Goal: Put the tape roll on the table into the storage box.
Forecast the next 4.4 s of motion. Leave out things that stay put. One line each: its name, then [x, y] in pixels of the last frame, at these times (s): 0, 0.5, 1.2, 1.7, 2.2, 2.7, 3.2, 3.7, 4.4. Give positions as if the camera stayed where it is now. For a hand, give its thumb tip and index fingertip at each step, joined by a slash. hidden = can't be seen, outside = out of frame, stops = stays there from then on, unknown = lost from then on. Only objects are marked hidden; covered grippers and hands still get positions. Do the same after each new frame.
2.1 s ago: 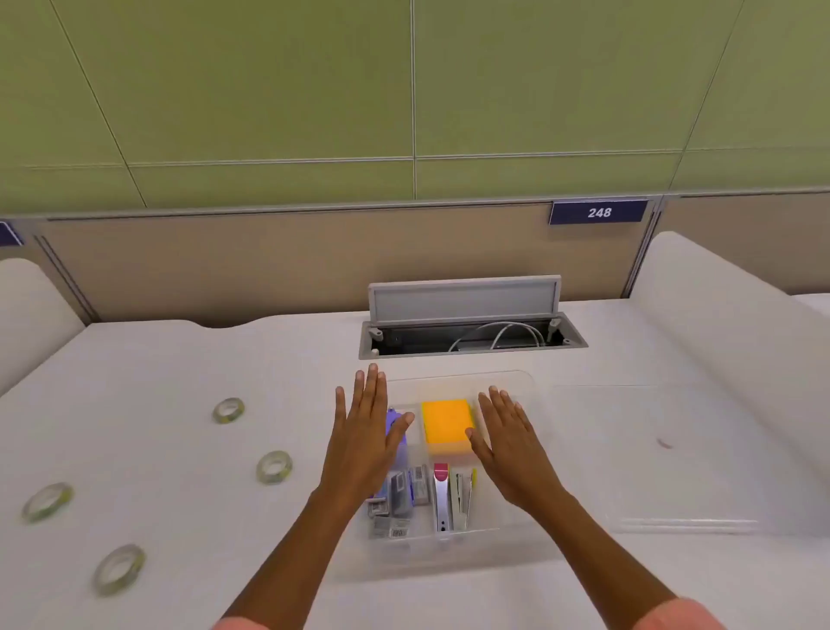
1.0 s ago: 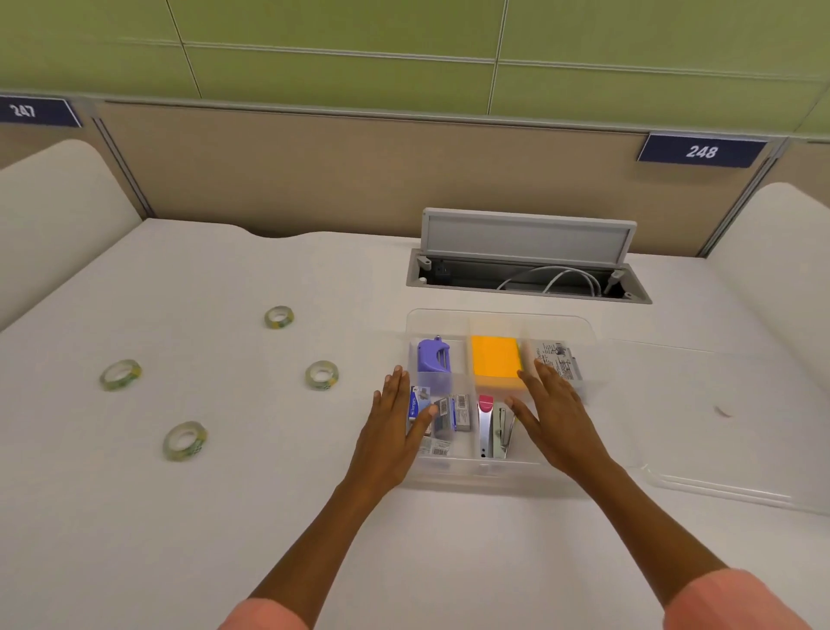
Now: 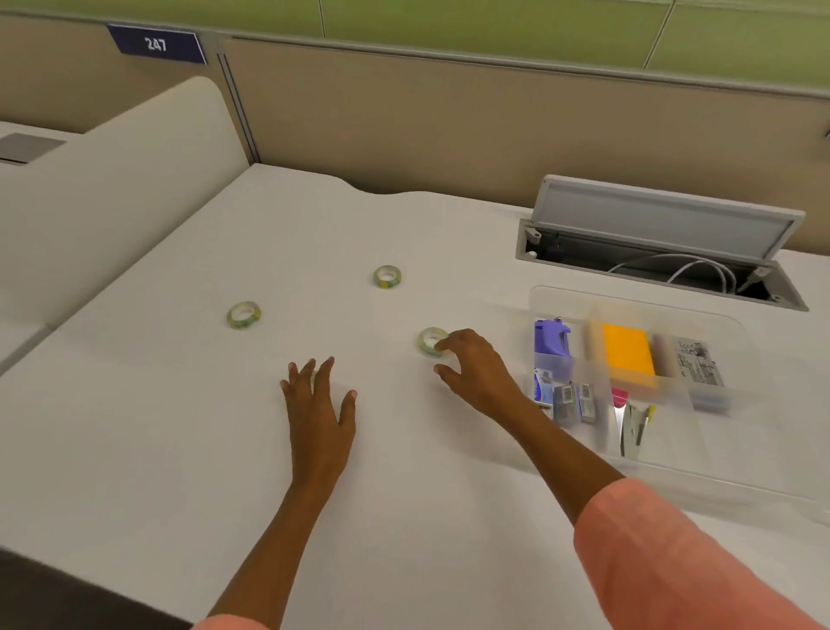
larger clear tape roll: [313, 387] [313, 386] [415, 386] [520, 382] [671, 397] [717, 436] [712, 463] [710, 468] [697, 466]
clear tape roll: [433, 340] [436, 360] [516, 360] [739, 399] [732, 426] [716, 424] [708, 424] [710, 425] [720, 428]
left hand: [346, 392]/[325, 360] [327, 396]/[299, 370] [432, 400]/[412, 359] [532, 397]/[517, 363] [692, 413]/[691, 398] [737, 451]/[727, 431] [723, 468]/[713, 449] [722, 464]/[706, 447] [733, 448]/[724, 427]
right hand: [438, 367]/[441, 344] [444, 376]/[444, 360] [524, 380]/[531, 367] [744, 421]/[753, 413] [742, 451]/[753, 436] [739, 454]/[748, 440] [755, 457]/[745, 441] [757, 456]/[739, 430] [754, 451]/[751, 425]

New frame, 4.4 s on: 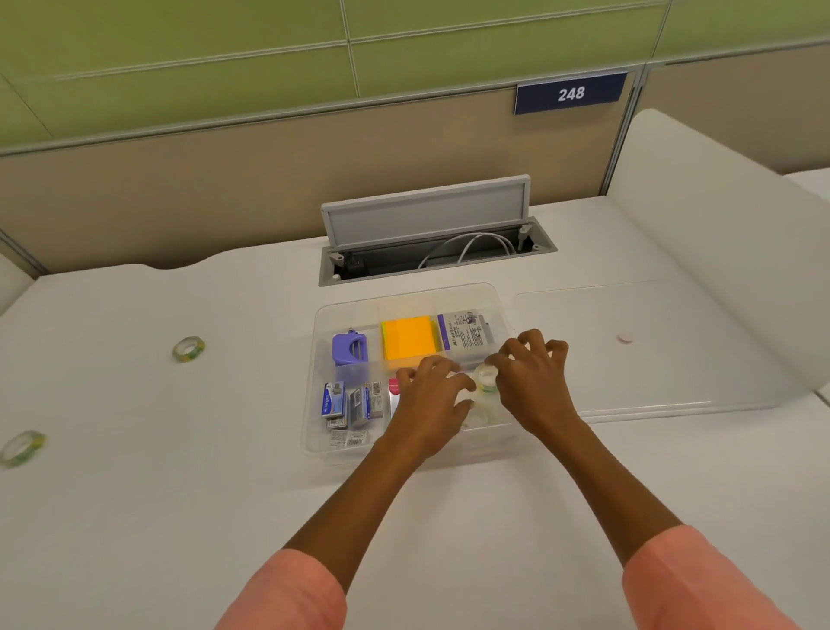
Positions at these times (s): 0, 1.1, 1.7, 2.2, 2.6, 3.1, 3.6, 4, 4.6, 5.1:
clear tape roll: [21, 448] [21, 448] [39, 445] [102, 422] [156, 376] [356, 345] [465, 375] [473, 384] [471, 379] hidden
clear tape roll: [188, 348] [188, 348] [186, 348] [215, 390] [220, 371] [437, 346] [499, 396] [498, 403] stops
left hand: [472, 394]/[470, 378] [84, 438]/[71, 416] [44, 458]/[30, 445] [107, 430]/[98, 418] [158, 384]/[150, 379] [361, 354]/[344, 327] [479, 386]/[471, 343] [484, 391]/[472, 352] [482, 379]/[472, 362] [481, 390]/[472, 373]
right hand: [503, 387]/[493, 367] [195, 395]/[185, 378] [189, 374]/[176, 345] [210, 392]/[199, 382] [212, 385]/[212, 352] [416, 363]/[429, 326] [488, 413]/[491, 376] [486, 418]/[498, 380] [492, 400]/[492, 376] [507, 381]/[494, 367]

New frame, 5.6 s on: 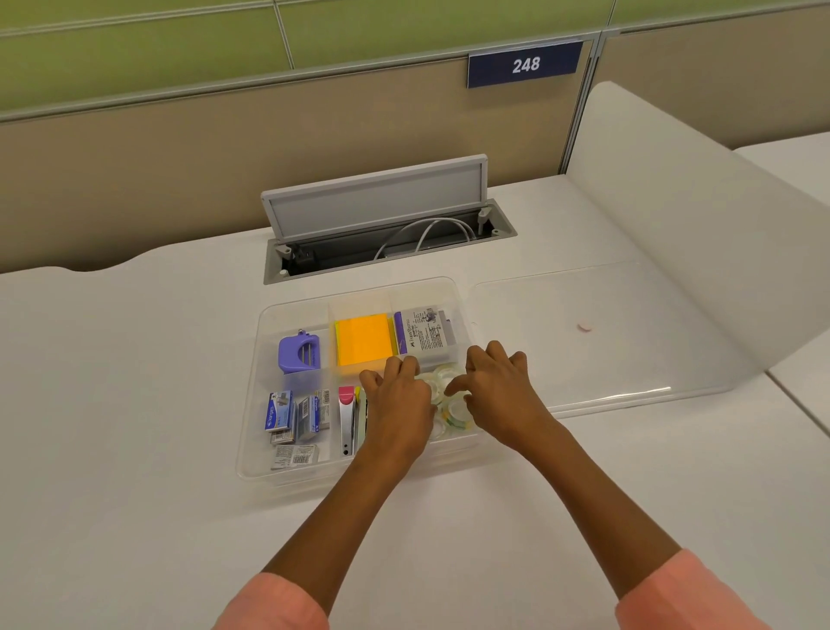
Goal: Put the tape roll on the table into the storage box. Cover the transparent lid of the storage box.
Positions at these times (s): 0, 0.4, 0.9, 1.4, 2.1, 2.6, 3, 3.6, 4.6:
transparent lid with red dot: [585, 331] [585, 331] [585, 331] [585, 331] [585, 331] [585, 330] [586, 315] [415, 242] [374, 325]
clear tape roll: [456, 412] [455, 411] [457, 422] [457, 422] [429, 423] stops
left hand: [437, 394]/[426, 373] [435, 395]/[425, 375] [430, 397]/[424, 375] [432, 412]/[435, 359] [459, 430]/[437, 388] [454, 412]/[437, 375] [488, 353]/[480, 289] [320, 281]/[317, 260] [224, 343]/[222, 338]
right hand: [473, 409]/[454, 397] [474, 405]/[453, 389] [478, 426]/[458, 410] [471, 414]/[453, 405] [524, 409]/[523, 387] [544, 414]/[537, 407] [606, 360]/[576, 345] [396, 288]/[388, 242] [481, 326]/[479, 304]

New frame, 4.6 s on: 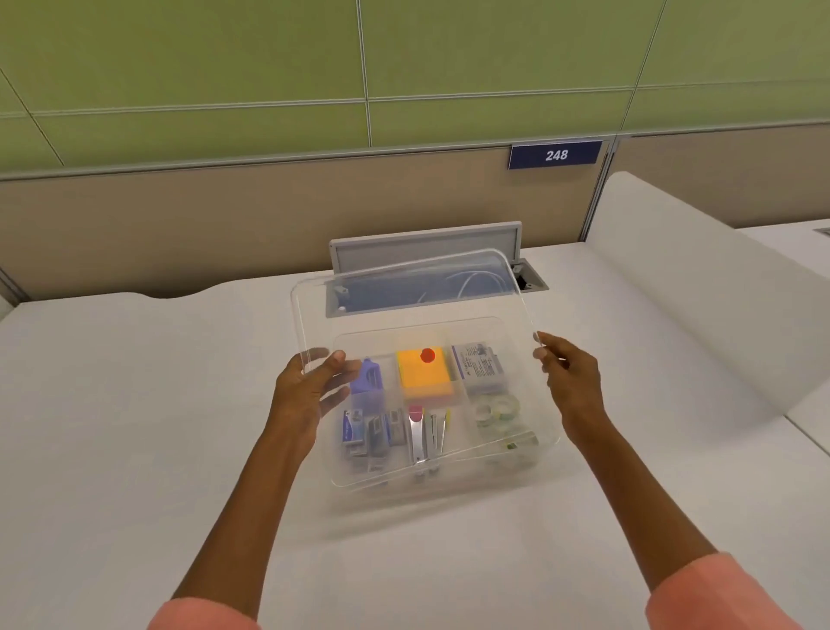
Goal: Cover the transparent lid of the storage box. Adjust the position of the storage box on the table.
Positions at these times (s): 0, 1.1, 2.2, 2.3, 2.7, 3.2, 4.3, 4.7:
transparent lid with red dot: [424, 360] [430, 386] [433, 389] [433, 389] [430, 377] [431, 387] [432, 397] [433, 396]
left hand: [335, 353]/[333, 350] [336, 399]/[326, 387] [342, 449]/[341, 473] [341, 455]/[343, 472] [332, 441]/[335, 445] [340, 459]/[341, 462] [338, 351]/[337, 374] [328, 339]/[341, 352]
right hand: [544, 354]/[539, 337] [540, 385]/[536, 372] [552, 419]/[558, 442] [552, 418]/[557, 440] [550, 407]/[553, 415] [546, 430]/[545, 429] [496, 322]/[498, 338] [507, 306]/[493, 326]

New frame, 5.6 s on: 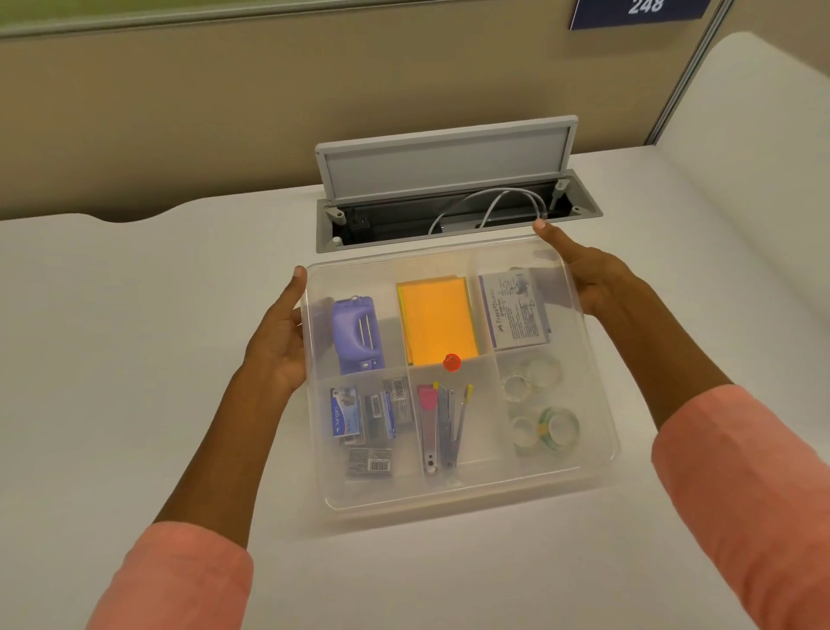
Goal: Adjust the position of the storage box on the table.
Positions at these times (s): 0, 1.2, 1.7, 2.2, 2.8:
transparent lid with red dot: [451, 364] [442, 351] [439, 351] [440, 355] [442, 366]
left hand: [305, 273]/[337, 292] [314, 349]/[332, 355] [314, 347]/[326, 354] [325, 418]/[325, 405] [322, 433]/[304, 406]
right hand: [532, 221]/[528, 254] [551, 300]/[536, 305] [543, 307]/[542, 309] [570, 365]/[570, 357] [585, 384]/[595, 385]

